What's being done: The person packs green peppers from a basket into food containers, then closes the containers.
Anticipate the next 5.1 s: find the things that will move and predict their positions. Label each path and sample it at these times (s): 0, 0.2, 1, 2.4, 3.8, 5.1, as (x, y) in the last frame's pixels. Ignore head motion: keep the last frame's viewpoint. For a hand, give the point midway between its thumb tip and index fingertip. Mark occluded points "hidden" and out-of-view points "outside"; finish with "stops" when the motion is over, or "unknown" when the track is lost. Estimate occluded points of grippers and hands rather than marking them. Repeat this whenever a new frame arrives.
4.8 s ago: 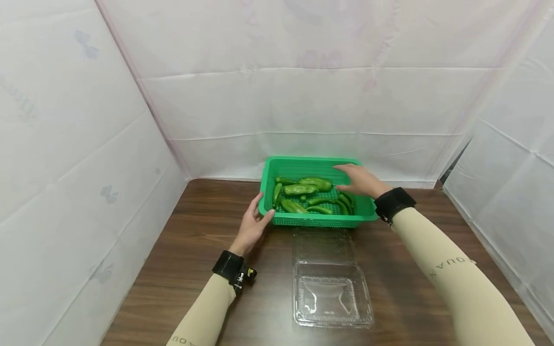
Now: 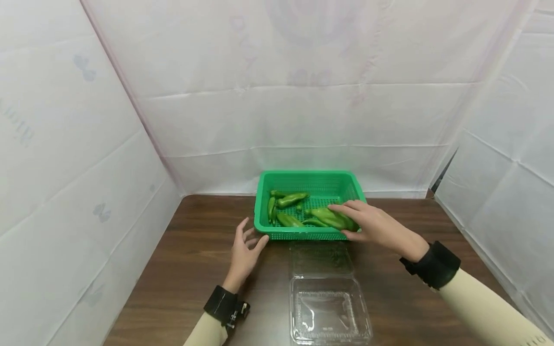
large green pepper: (332, 218) (333, 225) (322, 260) (321, 301) (319, 299) (318, 296)
left hand: (250, 228) (254, 238) (285, 269) (292, 276) stops
right hand: (330, 223) (330, 228) (320, 266) (316, 306) (315, 304) (314, 301)

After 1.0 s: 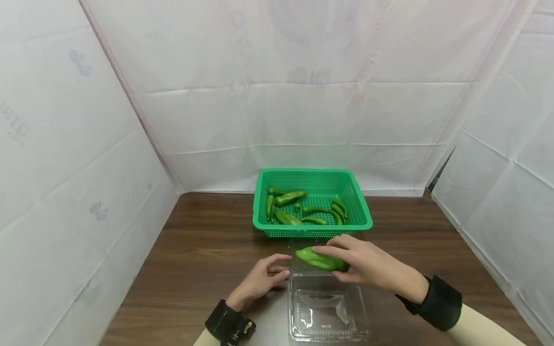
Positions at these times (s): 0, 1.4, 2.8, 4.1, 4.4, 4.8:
large green pepper: (321, 259) (319, 298) (318, 297) stops
right hand: (318, 264) (314, 303) stops

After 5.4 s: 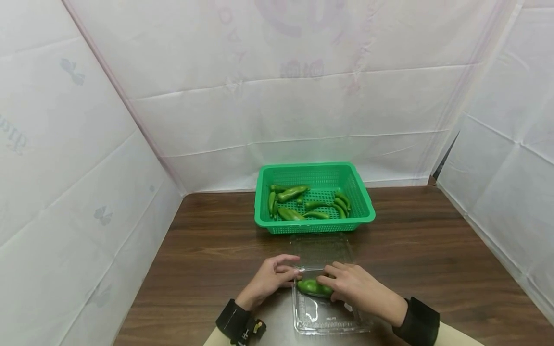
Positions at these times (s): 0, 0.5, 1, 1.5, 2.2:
left hand: (292, 267) (269, 247) (249, 223) (252, 212) (253, 212)
right hand: (318, 294) (318, 296) (316, 295) (311, 271) (317, 198)

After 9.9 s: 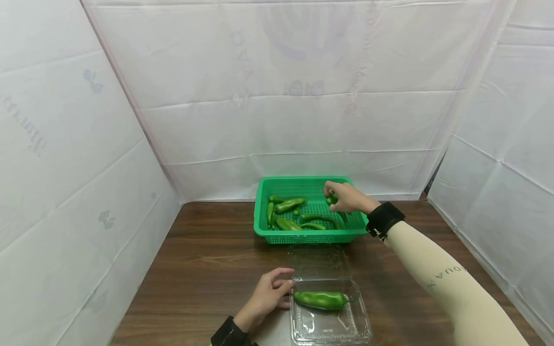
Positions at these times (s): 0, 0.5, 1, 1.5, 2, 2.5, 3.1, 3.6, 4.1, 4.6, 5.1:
pair of slim green peppers: (338, 206) (340, 209) (344, 209) (345, 223) (336, 252) (326, 284) (316, 303) (316, 306) (317, 316) (324, 325) (324, 325)
right hand: (321, 203) (322, 206) (327, 205) (330, 218) (321, 246) (309, 277) (301, 302) (301, 306) (303, 311) (311, 332) (310, 332)

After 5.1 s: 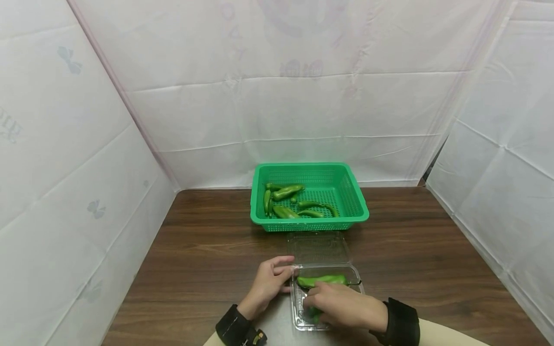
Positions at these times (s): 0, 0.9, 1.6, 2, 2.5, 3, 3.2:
left hand: (287, 265) (284, 262) (269, 246) (252, 226) (246, 216) (247, 211) (248, 210)
right hand: (308, 320) (306, 317) (306, 307) (307, 304) (309, 289) (301, 261) (293, 246)

